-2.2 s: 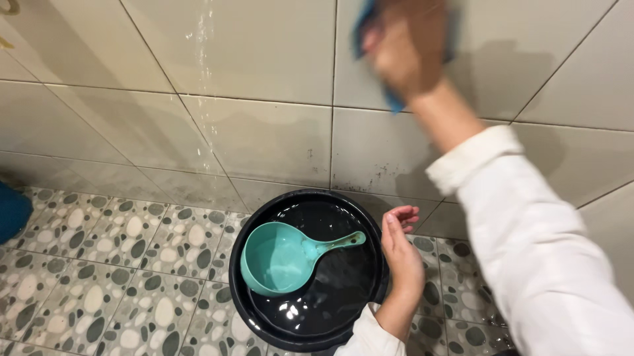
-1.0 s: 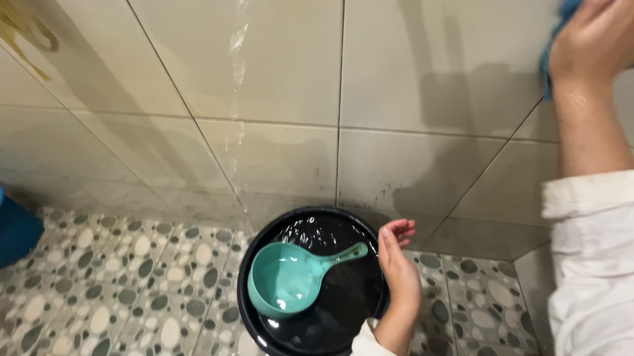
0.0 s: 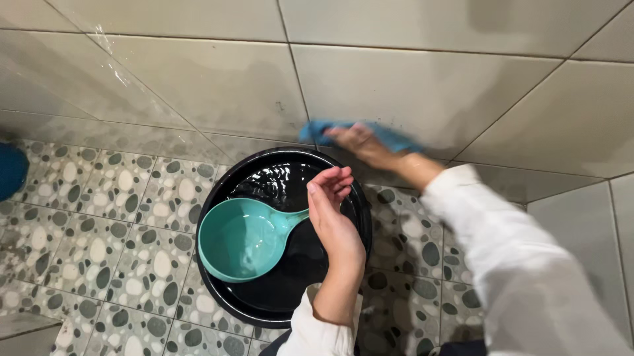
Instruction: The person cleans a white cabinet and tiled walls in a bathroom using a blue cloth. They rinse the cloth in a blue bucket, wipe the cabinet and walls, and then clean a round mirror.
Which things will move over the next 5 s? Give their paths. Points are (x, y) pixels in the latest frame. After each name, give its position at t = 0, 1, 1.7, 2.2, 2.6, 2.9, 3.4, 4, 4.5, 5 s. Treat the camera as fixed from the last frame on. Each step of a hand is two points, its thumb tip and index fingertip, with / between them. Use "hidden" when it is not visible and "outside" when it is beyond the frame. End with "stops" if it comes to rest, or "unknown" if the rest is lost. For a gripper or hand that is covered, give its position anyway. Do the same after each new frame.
blue cloth: (359, 133) (383, 177) (461, 115) (479, 202) (504, 171) (521, 183) (484, 200) (542, 155) (465, 170) (394, 181)
left hand: (310, 184)/(336, 170) (322, 179)/(347, 174) (353, 177)/(374, 174) (363, 185)/(384, 185) (364, 183)/(386, 183) (364, 182)/(386, 184) (364, 186)/(387, 187) (370, 194)/(392, 195) (363, 193)/(386, 194) (361, 195)/(384, 196)
right hand: (357, 145)/(337, 135) (382, 172)/(358, 167) (444, 120)/(487, 106) (497, 204)/(490, 197) (526, 166)/(528, 155) (510, 172)/(534, 177) (507, 200)/(492, 209) (531, 155)/(561, 165) (441, 173)/(481, 162) (386, 191)/(386, 175)

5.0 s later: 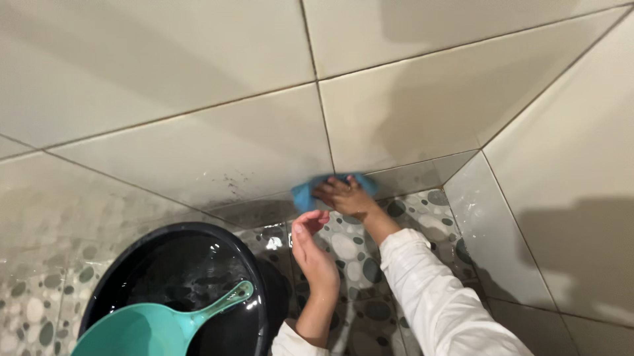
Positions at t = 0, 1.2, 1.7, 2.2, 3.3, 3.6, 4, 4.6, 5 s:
blue cloth: (329, 188) (470, 126) (521, 45) (427, 190) (271, 183) (268, 184) (323, 158) (325, 296) outside
black bucket with teal dipper: (176, 302) (176, 302) (176, 302) (176, 302) (176, 302) (176, 302) (176, 302) (176, 302) (145, 307)
left hand: (297, 226)/(319, 215) (310, 219)/(332, 215) (304, 227)/(325, 223) (305, 222)/(326, 219) (278, 237)/(298, 231) (262, 239)/(280, 233) (283, 214)/(293, 207) (313, 280)/(312, 278) outside
right hand: (326, 200)/(320, 186) (436, 125)/(474, 117) (503, 19)/(537, 0) (427, 177)/(432, 176) (289, 170)/(271, 170) (288, 168)/(270, 171) (337, 149)/(319, 158) (236, 234)/(233, 233) (235, 258)/(232, 253)

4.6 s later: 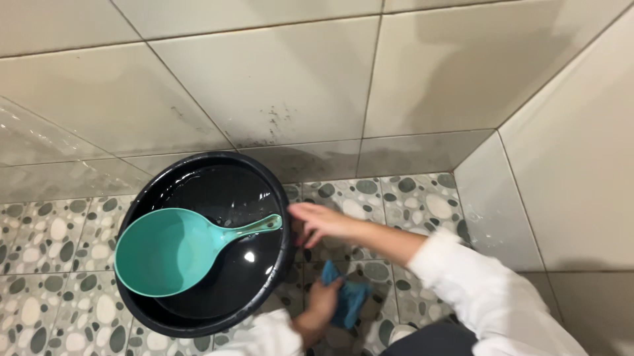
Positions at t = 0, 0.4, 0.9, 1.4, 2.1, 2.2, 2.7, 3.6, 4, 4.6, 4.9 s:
blue cloth: (345, 297) (278, 350) (142, 343) (79, 265) (36, 152) outside (56, 103) (105, 104) (63, 103) (92, 88) (101, 73)
black bucket with teal dipper: (205, 244) (214, 241) (284, 280) hidden hidden hidden hidden hidden hidden hidden hidden
left hand: (339, 278)/(338, 276) (283, 350)/(287, 343) (142, 340)/(153, 337) (69, 255)/(78, 252) (29, 213)/(54, 206) (32, 205)/(70, 198) (59, 107)/(83, 109) (112, 124)/(136, 129) (71, 91)/(89, 97) (88, 82)/(121, 93) (89, 57)/(121, 74)
right hand: (297, 209)/(292, 207) (290, 229)/(287, 225) (411, 226)/(411, 220) (366, 174)/(376, 162) (17, 93)/(30, 101) outside (6, 52)/(22, 64) (37, 82)/(47, 88) (25, 76)/(32, 79) (42, 44)/(57, 64) (71, 29)/(85, 50)

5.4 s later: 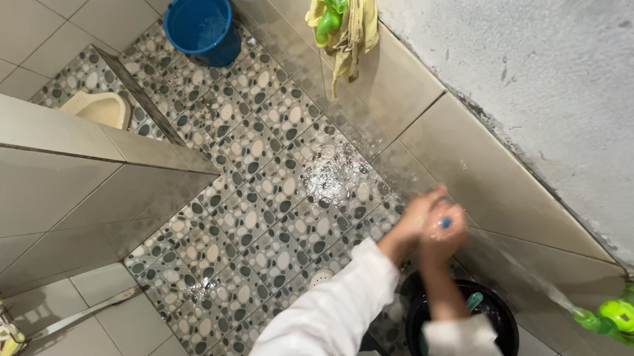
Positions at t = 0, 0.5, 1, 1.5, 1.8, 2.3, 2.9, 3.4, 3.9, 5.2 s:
blue cloth: (442, 218) (422, 207) (412, 200) (416, 205) (425, 206) (407, 216) (421, 198) (413, 196) (419, 198) (430, 203)
left hand: (443, 190)/(447, 200) (400, 185)/(407, 188) (412, 178)/(420, 186) (417, 185)/(425, 190) (405, 213)/(410, 200) (422, 196)/(427, 198) (409, 181)/(410, 179) (425, 185)/(426, 197) (433, 185)/(430, 202) (405, 170)/(407, 172)
right hand: (448, 202)/(447, 217) (475, 189)/(461, 188) (418, 204)/(417, 209) (445, 204)/(436, 198) (436, 214)/(447, 208) (449, 210)/(434, 198) (437, 223)/(448, 218) (424, 205)/(421, 206) (432, 207)/(427, 217) (464, 219)/(481, 209)

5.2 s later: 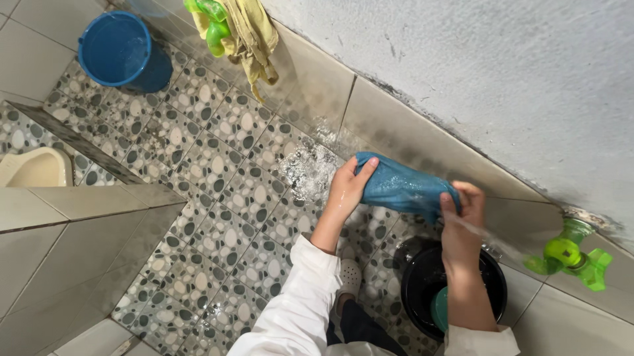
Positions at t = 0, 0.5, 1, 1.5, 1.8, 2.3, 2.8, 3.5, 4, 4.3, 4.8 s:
blue cloth: (406, 189) (410, 190) (419, 213) (438, 206) (437, 192) (410, 182) (398, 181) (407, 191) (403, 198) (397, 200) (408, 194)
left hand: (375, 162)/(378, 163) (383, 188)/(378, 177) (406, 177)/(417, 185) (433, 191)/(451, 192) (429, 176)/(431, 179) (406, 186)/(417, 181) (404, 206)/(400, 213) (400, 179)/(408, 187) (407, 178)/(408, 189) (378, 178)/(392, 186) (338, 176)/(349, 174)
right hand: (440, 197)/(455, 183) (408, 193)/(408, 184) (415, 192)/(424, 210) (450, 181)/(427, 167) (451, 187)/(441, 179) (422, 179)/(410, 155) (385, 160)/(377, 169) (412, 181)/(416, 181) (408, 194)/(420, 190) (408, 204)/(410, 182) (414, 190)/(414, 174)

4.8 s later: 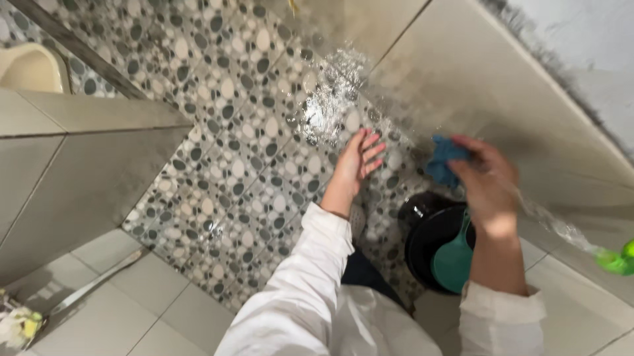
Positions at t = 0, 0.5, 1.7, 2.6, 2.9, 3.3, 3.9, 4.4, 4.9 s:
blue cloth: (446, 160) (437, 145) (452, 161) (486, 150) (442, 139) (395, 155) (301, 217) (107, 352) (6, 331)
left hand: (361, 130)/(370, 130) (381, 143)/(393, 142) (457, 145)/(476, 154) (481, 161)/(500, 164) (451, 167)/(445, 180) (399, 189)/(394, 194) (305, 227)/(303, 223) (157, 314)/(183, 300) (17, 323)/(9, 301)
right hand: (455, 156)/(459, 138) (454, 142)/(459, 136) (469, 137)/(442, 134) (497, 126)/(484, 121) (433, 108)/(432, 127) (389, 133)/(387, 148) (280, 182)/(287, 196) (98, 332)/(109, 325) outside

